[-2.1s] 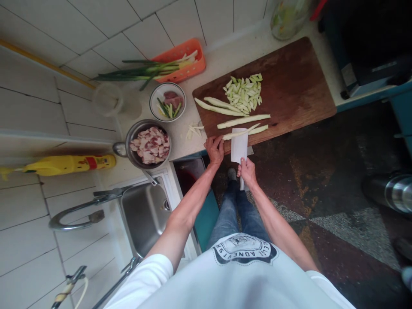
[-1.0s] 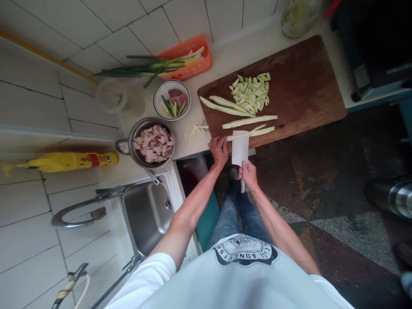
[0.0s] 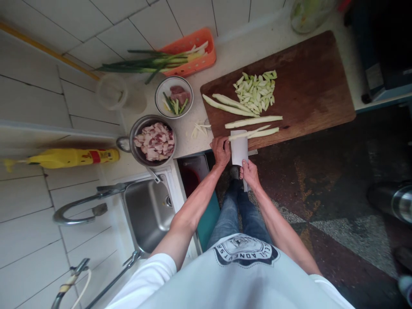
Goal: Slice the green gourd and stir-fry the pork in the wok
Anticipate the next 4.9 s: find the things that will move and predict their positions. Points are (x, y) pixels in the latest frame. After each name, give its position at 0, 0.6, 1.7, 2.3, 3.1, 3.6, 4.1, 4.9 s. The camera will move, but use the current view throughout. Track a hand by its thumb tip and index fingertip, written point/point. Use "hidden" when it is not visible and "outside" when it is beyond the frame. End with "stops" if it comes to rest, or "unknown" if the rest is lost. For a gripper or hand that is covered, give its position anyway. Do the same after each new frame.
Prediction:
steel cleaver: (239, 150) (236, 151) (234, 156) (237, 155) (268, 157) (279, 153) (316, 124) (294, 141)
long pale green gourd strip: (255, 135) (254, 135) (254, 134) (256, 134) (257, 134) (268, 130) (284, 118) (311, 98)
long pale green gourd strip: (254, 121) (254, 121) (254, 121) (254, 121) (254, 121) (254, 121) (254, 121) (258, 132)
thin white gourd pith sliver: (251, 132) (250, 131) (250, 131) (245, 131) (201, 125) (201, 125) (201, 125) hidden
left hand: (227, 140)/(229, 140) (226, 140)/(228, 140) (228, 137)/(229, 136) (230, 132)/(230, 133) (240, 139)/(241, 134) (252, 137)/(252, 137) unknown
right hand: (242, 160)/(243, 166) (239, 161)/(241, 168) (238, 163)/(240, 170) (242, 165)/(243, 171) (269, 168)/(267, 174) (279, 165)/(276, 170) (315, 133)/(312, 140) (294, 153)/(291, 159)

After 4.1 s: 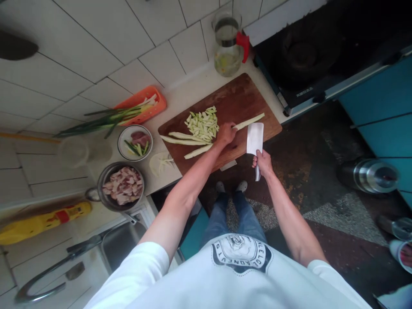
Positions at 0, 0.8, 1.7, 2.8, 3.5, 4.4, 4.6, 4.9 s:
steel cleaver: (255, 141) (243, 157) (237, 159) (231, 160) (230, 162) (224, 169) (224, 165) (223, 161)
long pale green gourd strip: (230, 141) (246, 122) stops
long pale green gourd strip: (203, 149) (211, 158) (210, 161) stops
right hand: (255, 148)/(257, 153) (245, 168)/(246, 172) (238, 169)/(239, 173) (233, 171)/(234, 175) (231, 174)/(233, 178) (225, 180)/(227, 184) (225, 176)/(227, 180) (224, 171)/(226, 175)

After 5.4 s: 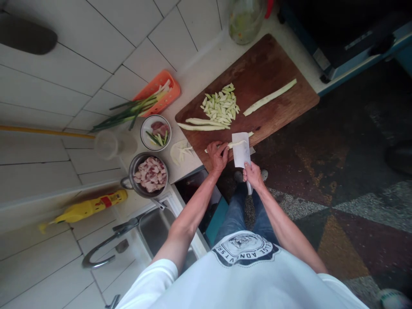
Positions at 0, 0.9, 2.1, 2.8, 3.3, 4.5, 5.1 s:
steel cleaver: (241, 151) (240, 148) (231, 155) (231, 152) (227, 158) (224, 156) (222, 159)
curled white gourd pith sliver: (236, 143) (233, 143) (229, 148) (228, 148) (225, 154) stops
left hand: (228, 147)/(228, 145) (221, 150)/(222, 146) (219, 150)/(222, 147) (213, 154)/(213, 149) (213, 153)/(213, 149) (207, 155)/(210, 152) (209, 154)/(210, 152)
right hand: (244, 163)/(245, 168) (242, 159)/(245, 165) (235, 166)/(237, 171) (235, 163)/(238, 168) (232, 169)/(233, 175) (228, 166)/(232, 171) (227, 169)/(230, 175)

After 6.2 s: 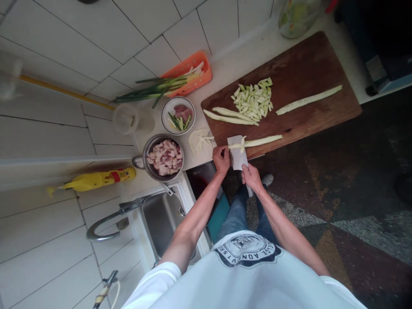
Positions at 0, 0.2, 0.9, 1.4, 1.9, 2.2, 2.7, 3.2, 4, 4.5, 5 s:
steel cleaver: (238, 154) (237, 158) (233, 162) (216, 154) (279, 154) (282, 161) (313, 133) (331, 120) (288, 151) (284, 145) (279, 140)
long pale green gourd strip: (257, 142) (257, 143) (255, 143) (255, 143) (260, 141) (265, 139) (307, 109) (316, 100) stops
tapered pale green gourd strip: (229, 119) (229, 119) (229, 119) (229, 119) (229, 119) (229, 119) (229, 119) (229, 119) (246, 138) (247, 142) (248, 143)
curled white gourd pith sliver: (241, 149) (240, 152) (228, 146) (201, 136) (199, 138) (199, 138) hidden hidden hidden hidden hidden
left hand: (227, 148)/(229, 149) (226, 148)/(228, 149) (228, 149)/(225, 141) (198, 134)/(196, 131) (242, 146)/(243, 142) (250, 142)/(251, 141) (288, 124)/(287, 127) (289, 115)/(288, 114) (252, 141)/(255, 137) (253, 145)/(254, 139) (257, 141)/(258, 138)
right hand: (242, 165)/(243, 171) (242, 169)/(243, 175) (236, 166)/(239, 172) (226, 163)/(227, 166) (286, 169)/(287, 176) (291, 174)/(292, 181) (317, 145)/(315, 152) (335, 133)/(334, 140) (293, 165)/(292, 171) (285, 157)/(285, 164) (281, 153)/(280, 158)

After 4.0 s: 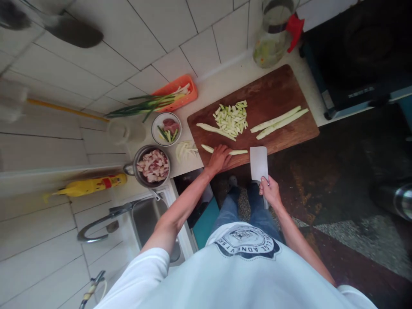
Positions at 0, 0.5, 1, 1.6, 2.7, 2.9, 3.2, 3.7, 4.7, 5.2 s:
steel cleaver: (259, 165) (255, 159) (252, 155) (246, 163) (244, 163) (244, 159) (242, 158) (237, 167) (234, 164) (232, 161)
left hand: (230, 155)/(233, 151) (230, 158)/(232, 153) (234, 155)/(236, 152) (235, 155)/(235, 154) (228, 156)/(228, 154) (228, 157)/(229, 155) (228, 156)/(229, 155) (228, 157)/(229, 155) (222, 157)/(223, 155) (221, 157)/(223, 155)
right hand: (261, 178)/(262, 183) (256, 171)/(257, 175) (252, 166)/(254, 170) (249, 174)/(249, 179) (247, 174)/(248, 179) (246, 170)/(248, 176) (243, 169)/(244, 174) (239, 179)/(239, 183) (235, 176)/(236, 180) (234, 172)/(235, 176)

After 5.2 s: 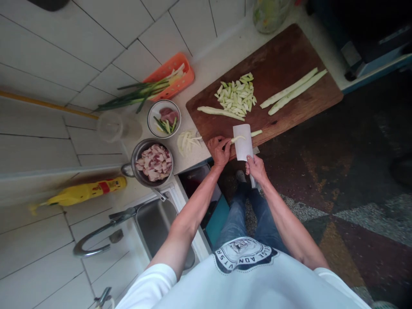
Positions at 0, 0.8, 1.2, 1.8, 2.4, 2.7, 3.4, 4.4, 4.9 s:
steel cleaver: (243, 144) (239, 145) (237, 152) (234, 148) (233, 152) (232, 149) (227, 149) (224, 153) (223, 156)
left hand: (230, 141)/(231, 140) (221, 145)/(222, 142) (221, 145)/(223, 142) (220, 145)/(223, 143) (216, 147)/(216, 145) (216, 146)/(217, 144) (214, 146)/(217, 146) (211, 147)/(213, 146) (210, 147)/(211, 146)
right hand: (247, 156)/(248, 162) (243, 157)/(245, 163) (241, 162)/(243, 168) (238, 160)/(240, 165) (238, 163)/(240, 169) (236, 159)/(238, 165) (232, 160)/(235, 165) (229, 164)/(231, 169) (228, 167)/(230, 173)

